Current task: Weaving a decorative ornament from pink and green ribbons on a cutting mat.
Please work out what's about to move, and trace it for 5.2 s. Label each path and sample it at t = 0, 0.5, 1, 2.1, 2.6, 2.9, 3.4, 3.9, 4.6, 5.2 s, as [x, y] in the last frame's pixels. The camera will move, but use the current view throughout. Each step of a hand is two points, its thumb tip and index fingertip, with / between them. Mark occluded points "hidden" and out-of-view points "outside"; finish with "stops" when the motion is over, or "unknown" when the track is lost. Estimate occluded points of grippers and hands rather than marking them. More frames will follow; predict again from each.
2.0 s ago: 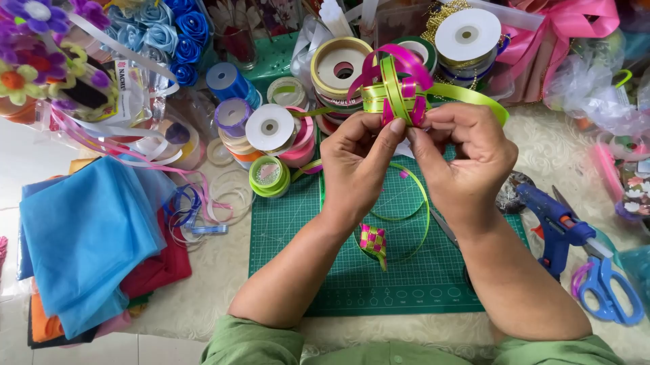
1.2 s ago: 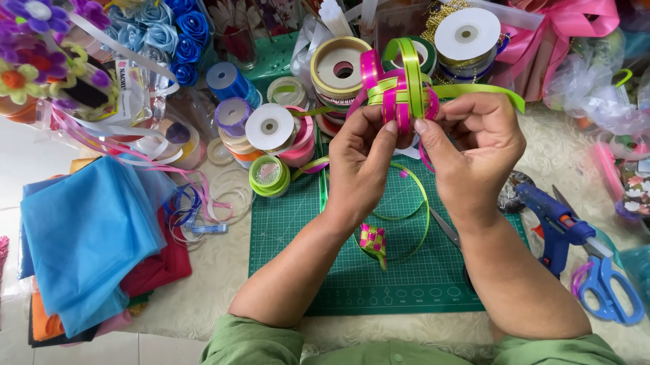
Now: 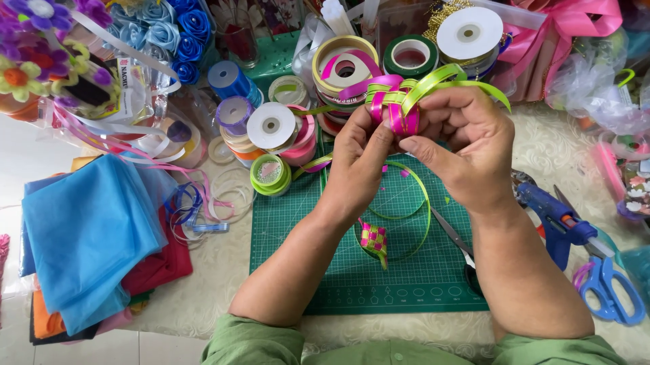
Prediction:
large pink and green ribbon weave with loose ends: [394, 104] [396, 102] [397, 101] [400, 99] [422, 87] [426, 86] [439, 82] [410, 99] [394, 96] [394, 99]
left hand: [393, 120]/[405, 108] [386, 116]/[406, 116] [389, 121]/[404, 121] [399, 139]/[417, 107] [416, 133]/[414, 100] [393, 115]/[383, 107] [414, 129]/[422, 112] [417, 136]/[427, 116] [411, 132]/[413, 120] [413, 131]/[412, 114]
right hand: [400, 143]/[424, 105] [407, 130]/[427, 107] [406, 130]/[431, 98] [407, 130]/[431, 88] [430, 122]/[461, 71] [425, 126]/[470, 68] [437, 118]/[498, 64] [417, 137]/[459, 69] [423, 128]/[467, 92] [433, 120]/[447, 117]

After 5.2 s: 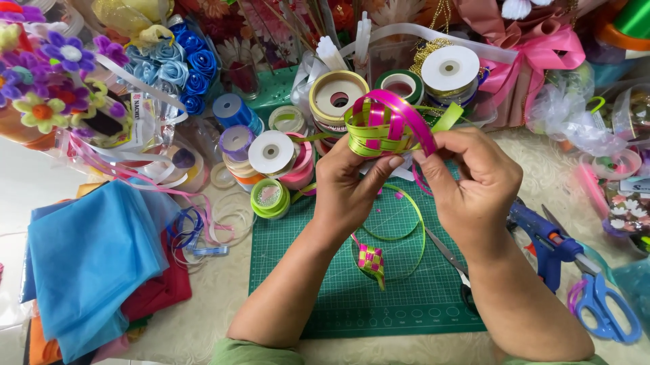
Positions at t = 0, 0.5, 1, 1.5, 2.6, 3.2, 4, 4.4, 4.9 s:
large pink and green ribbon weave with loose ends: [381, 130] [372, 126] [422, 171] [402, 147] [418, 157] [414, 161] [439, 189] [436, 187] [409, 154]
left hand: [400, 158]/[398, 143] [386, 154]/[385, 142] [431, 206]/[433, 182] [411, 181]/[414, 161] [423, 191]/[424, 167] [419, 190]/[420, 169] [440, 217]/[442, 203] [440, 216]/[442, 203] [420, 180]/[421, 170]
right hand: [416, 148]/[429, 146] [459, 152]/[465, 154] [446, 158]/[454, 125] [435, 162]/[434, 132] [465, 142]/[467, 132] [574, 114]/[518, 123] [466, 143]/[469, 134] [479, 121]/[468, 111] [402, 174]/[405, 127]

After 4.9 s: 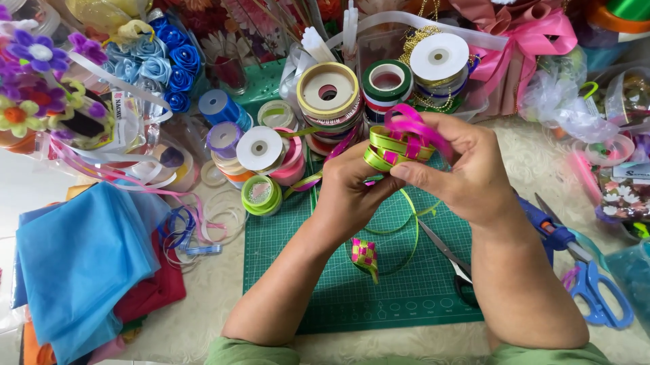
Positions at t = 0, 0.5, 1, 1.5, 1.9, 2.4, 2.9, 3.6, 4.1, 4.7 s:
large pink and green ribbon weave with loose ends: [399, 147] [401, 151] [361, 132] [376, 138] [373, 141] [368, 141] [333, 120] [351, 127] [380, 144] [380, 147]
left hand: [411, 173]/[411, 163] [414, 183]/[412, 178] [384, 159]/[389, 148] [396, 169]/[398, 157] [385, 172]/[391, 179] [372, 164]/[389, 174] [330, 140]/[346, 156] [369, 147]/[377, 140] [395, 174]/[402, 164] [392, 176]/[392, 185]
right hand: [392, 168]/[394, 119] [394, 169]/[397, 126] [407, 161]/[410, 130] [433, 139]/[445, 108] [490, 118]/[450, 110] [411, 138]/[412, 112] [416, 123]/[415, 114] [405, 156]/[387, 147] [430, 137]/[463, 86] [420, 140]/[431, 122]

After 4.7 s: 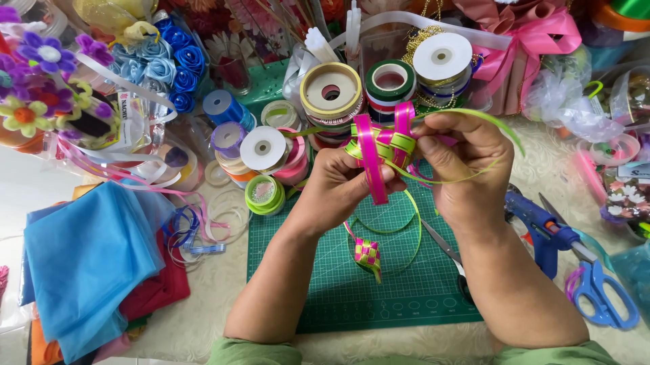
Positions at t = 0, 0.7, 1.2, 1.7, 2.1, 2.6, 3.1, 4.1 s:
large pink and green ribbon weave with loose ends: [381, 146] [384, 146] [387, 150] [364, 132] [353, 124] [378, 143] [385, 148] [373, 134]
left hand: [393, 174]/[393, 183] [383, 172]/[392, 184] [400, 180]/[409, 169] [387, 158]/[389, 151] [368, 148]/[375, 150] [391, 173]/[396, 163] [395, 176]/[400, 165] [385, 163]/[389, 156]
right hand: [421, 139]/[432, 120] [426, 151]/[423, 113] [422, 162]/[423, 118] [413, 160]/[454, 91] [394, 168]/[436, 106] [432, 134]/[461, 80] [443, 126]/[445, 122] [443, 146]/[450, 148]

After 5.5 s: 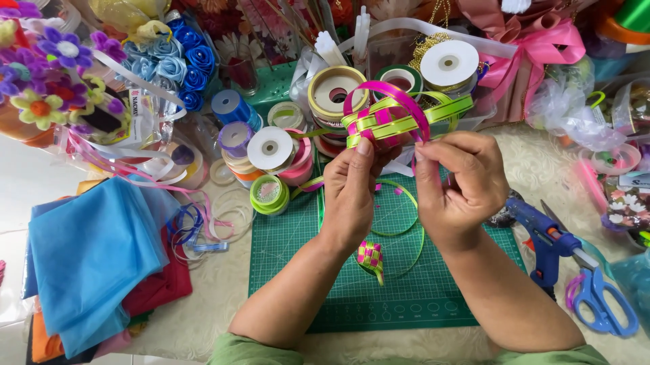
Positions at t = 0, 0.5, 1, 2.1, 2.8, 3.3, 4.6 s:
large pink and green ribbon weave with loose ends: [376, 127] [378, 127] [378, 122] [388, 129] [389, 133] stops
left hand: [368, 134]/[387, 168] [360, 138]/[397, 145] [349, 134]/[386, 133] [357, 148]/[390, 152] [358, 150]/[388, 157] [357, 143]/[386, 149] [357, 143]/[388, 143]
right hand: [421, 144]/[422, 146] [424, 141]/[426, 146] [422, 152]/[432, 157] [406, 168]/[407, 176] [407, 176]/[405, 187] stops

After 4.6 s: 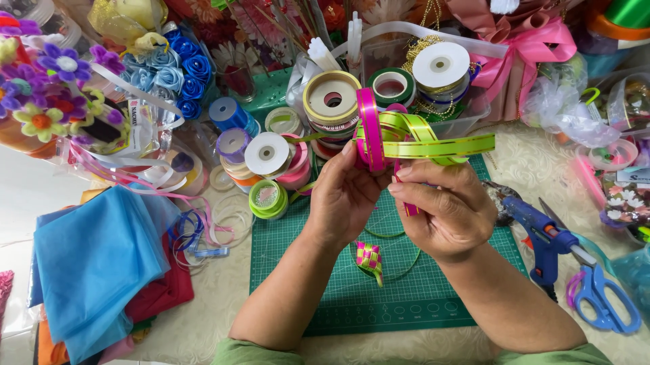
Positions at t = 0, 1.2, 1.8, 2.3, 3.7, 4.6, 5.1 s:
large pink and green ribbon weave with loose ends: [383, 136] [381, 136] [374, 135] [382, 138] [374, 137] [374, 143] [376, 147]
left hand: [349, 146]/[380, 146] [362, 146]/[398, 158] [364, 155]/[393, 166] [387, 161]/[399, 166] [390, 149]/[395, 153] [383, 162]/[392, 170] [375, 174]/[386, 188]
right hand: [396, 179]/[392, 189] [414, 163]/[420, 163] [403, 158]/[411, 157] [396, 160]/[415, 158] [398, 154]/[408, 144] [405, 161]/[415, 147] [413, 163]/[416, 146]

